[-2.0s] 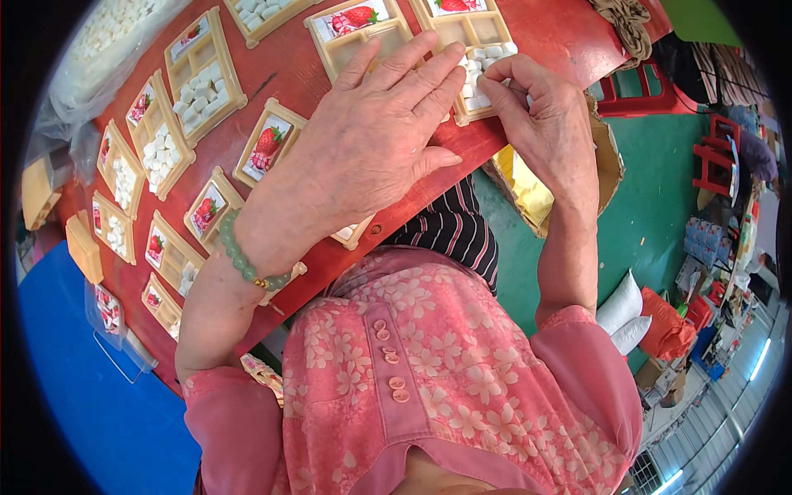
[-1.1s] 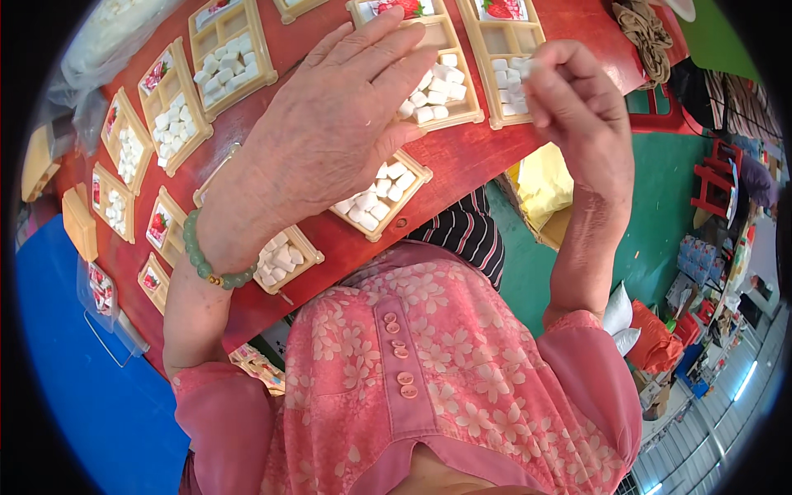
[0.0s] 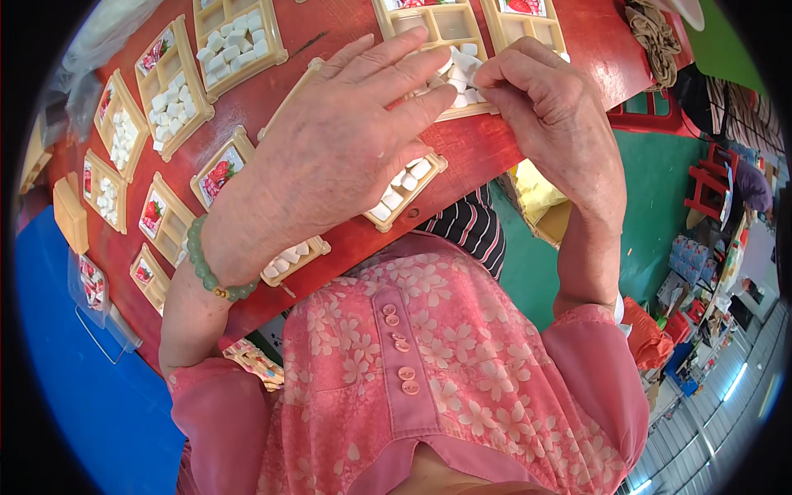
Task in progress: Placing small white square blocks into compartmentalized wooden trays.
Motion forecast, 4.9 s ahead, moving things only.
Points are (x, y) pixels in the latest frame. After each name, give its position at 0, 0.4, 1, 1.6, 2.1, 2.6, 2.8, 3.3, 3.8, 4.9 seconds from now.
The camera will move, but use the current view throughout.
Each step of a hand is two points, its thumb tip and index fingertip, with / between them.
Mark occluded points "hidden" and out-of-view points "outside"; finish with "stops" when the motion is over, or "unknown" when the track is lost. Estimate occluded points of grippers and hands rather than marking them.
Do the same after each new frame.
left hand: (410, 145)/(441, 91) (398, 144)/(426, 94) (410, 145)/(433, 66) (410, 145)/(439, 74) (433, 154)/(430, 79) (431, 167)/(448, 65) (434, 170)/(445, 65) (417, 188)/(422, 66) (424, 184)/(431, 84) (399, 178)/(402, 62)
right hand: (487, 87)/(486, 76) (491, 89)/(489, 74) (475, 72)/(475, 56) (463, 56)/(488, 62) (471, 60)/(482, 59) (492, 84)/(477, 46) (469, 106)/(460, 52) unknown

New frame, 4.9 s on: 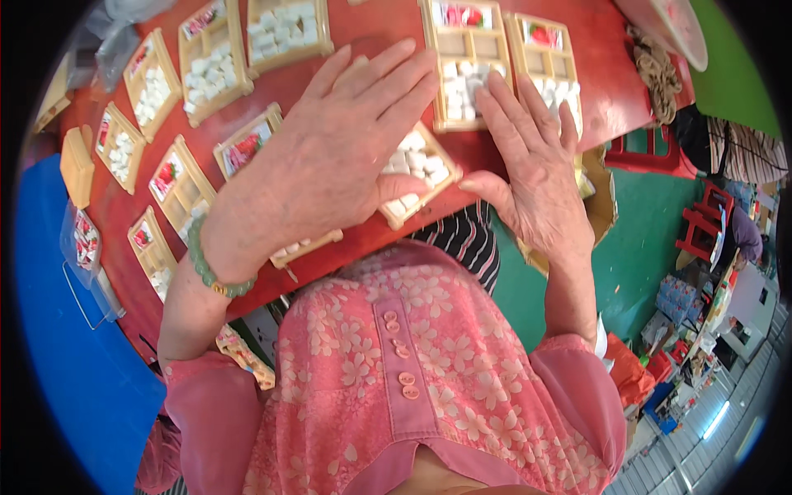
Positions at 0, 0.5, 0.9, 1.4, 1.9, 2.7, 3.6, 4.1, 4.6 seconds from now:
small white block: hidden hidden hidden hidden hidden (526, 108) (504, 126) (503, 111) (506, 102)
left hand: (417, 180)/(436, 76) (361, 187)/(359, 87) (341, 191)/(328, 94) (310, 181)/(314, 97) (342, 162)/(345, 83) (406, 144)/(433, 88) (417, 162)/(447, 108) (435, 171)/(461, 108) (437, 156)/(464, 92)
right hand: (453, 188)/(479, 89) outside outside outside outside (509, 119)/(504, 91) (495, 129)/(493, 114) (493, 117)/(491, 90) (492, 116)/(491, 84)

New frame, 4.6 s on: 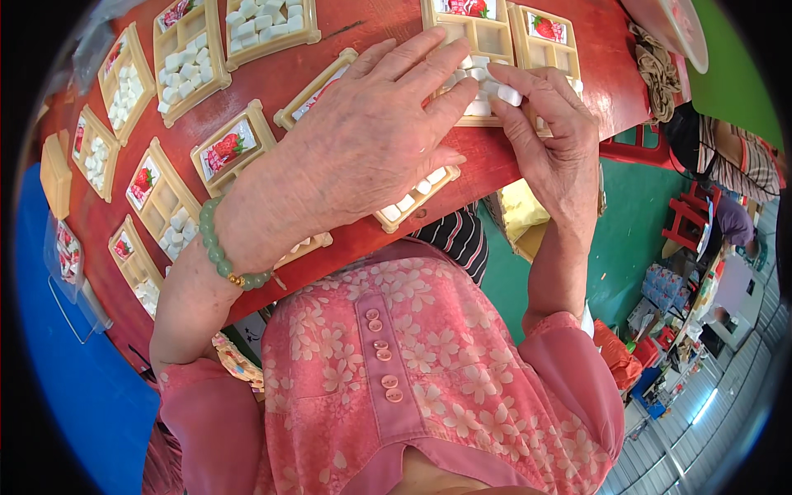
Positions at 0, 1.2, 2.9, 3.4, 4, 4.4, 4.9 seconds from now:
small white block: (509, 95) (481, 86) hidden hidden hidden hidden hidden
left hand: (432, 150)/(465, 83) (434, 134)/(463, 74) (371, 253)/(384, 171) (378, 250)/(378, 182) (377, 252)/(381, 185) (371, 247)/(380, 189) (383, 251)/(384, 179)
right hand: (493, 109)/(494, 75) (487, 99)/(484, 83) (417, 230)/(418, 137) (409, 188)/(410, 167) (441, 143)/(447, 137) (431, 150)/(437, 145) (427, 155)/(436, 126)

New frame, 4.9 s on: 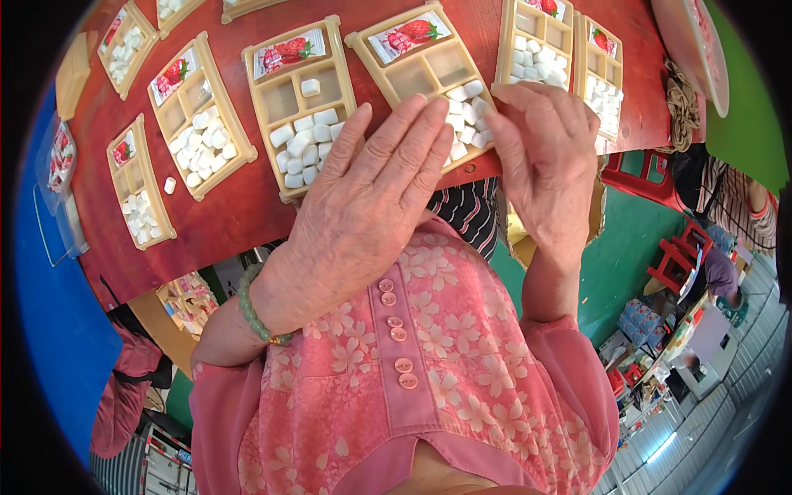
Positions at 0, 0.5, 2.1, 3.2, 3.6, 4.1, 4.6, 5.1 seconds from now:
left hand: (412, 211)/(440, 132) (415, 217)/(440, 142) (223, 37)/(337, 5) (433, 198)/(442, 157) (421, 205)/(437, 157) (418, 209)/(437, 156) (423, 191)/(449, 157) (423, 183)/(471, 169)
right hand: (486, 120)/(500, 96) (421, 211)/(458, 101) unknown

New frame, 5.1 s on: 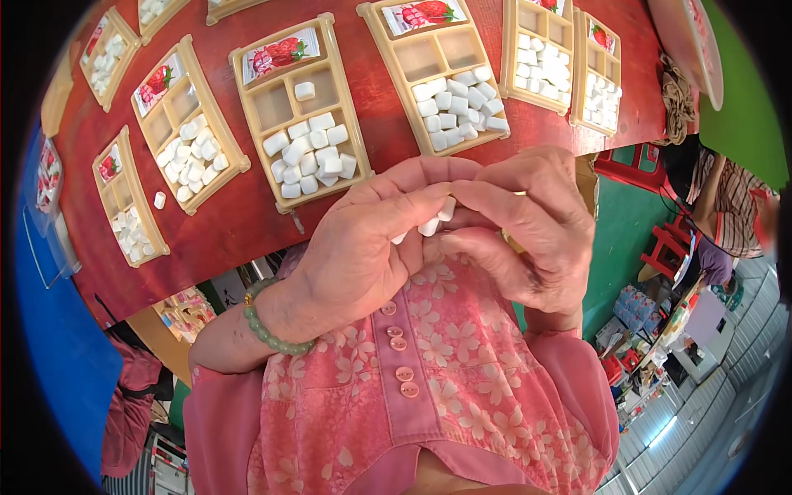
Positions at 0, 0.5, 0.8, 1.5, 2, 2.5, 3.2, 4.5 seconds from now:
handful of small white blocks: (428, 223) (449, 227) hidden hidden hidden hidden hidden hidden
small white block: (447, 209) (464, 206) (515, 152) (505, 118) (498, 94) (474, 91) (475, 94) hidden
left hand: (428, 181)/(475, 165) (449, 201)/(489, 165) (456, 185)/(485, 141) (426, 176)/(480, 115) (426, 175)/(467, 102) (426, 181)/(466, 109) (423, 186)/(466, 117) (418, 180)/(457, 91)
right hand: (449, 236)/(460, 185) (474, 231)/(467, 207) (519, 160)/(515, 138) (509, 153)/(505, 126) (506, 105)/(509, 92) (487, 96)/(484, 86) (486, 102)/(488, 92) (485, 106)/(485, 72)

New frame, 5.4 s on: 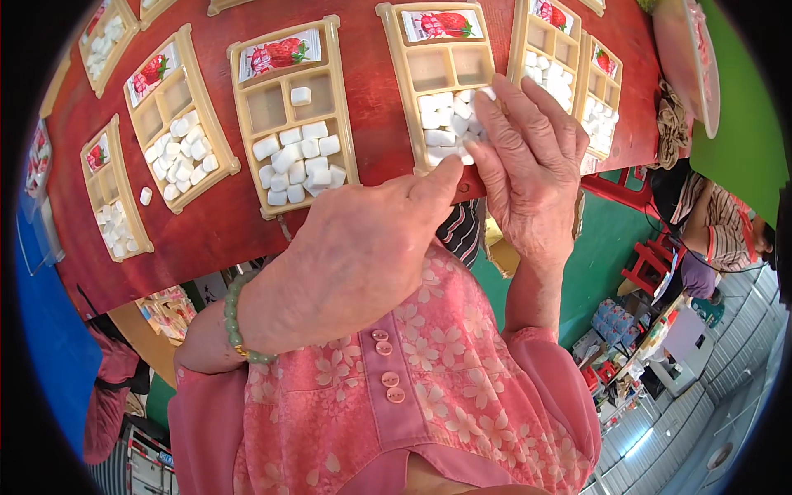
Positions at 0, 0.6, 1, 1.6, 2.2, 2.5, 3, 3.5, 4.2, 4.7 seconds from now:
handful of small white blocks: hidden hidden (338, 244) (403, 270) hidden hidden hidden hidden hidden hidden
small white block: (467, 156) (445, 184) (445, 184) (445, 184) (445, 184) (445, 184) (445, 184) (445, 184) (445, 184) (459, 173)
small white block: hidden hidden hidden (408, 259) (482, 149) (472, 148) (467, 140) (471, 140) hidden hidden
left hand: (433, 219)/(458, 163) (423, 234)/(436, 210) (378, 232)/(412, 231) (406, 206)/(463, 222) (441, 241)/(462, 257) (438, 234)/(458, 253) (435, 233)/(457, 251) (439, 234)/(462, 252) (415, 246)/(433, 263) (323, 259)/(353, 249)
right hand: (471, 141)/(480, 98) (430, 199)/(471, 89) (411, 203)/(446, 94) (415, 283)/(416, 242) (483, 161)/(486, 147) (473, 150)/(482, 148) (472, 148)/(474, 137) (480, 146)/(477, 136) (419, 205)/(465, 102) (454, 173)/(467, 167)

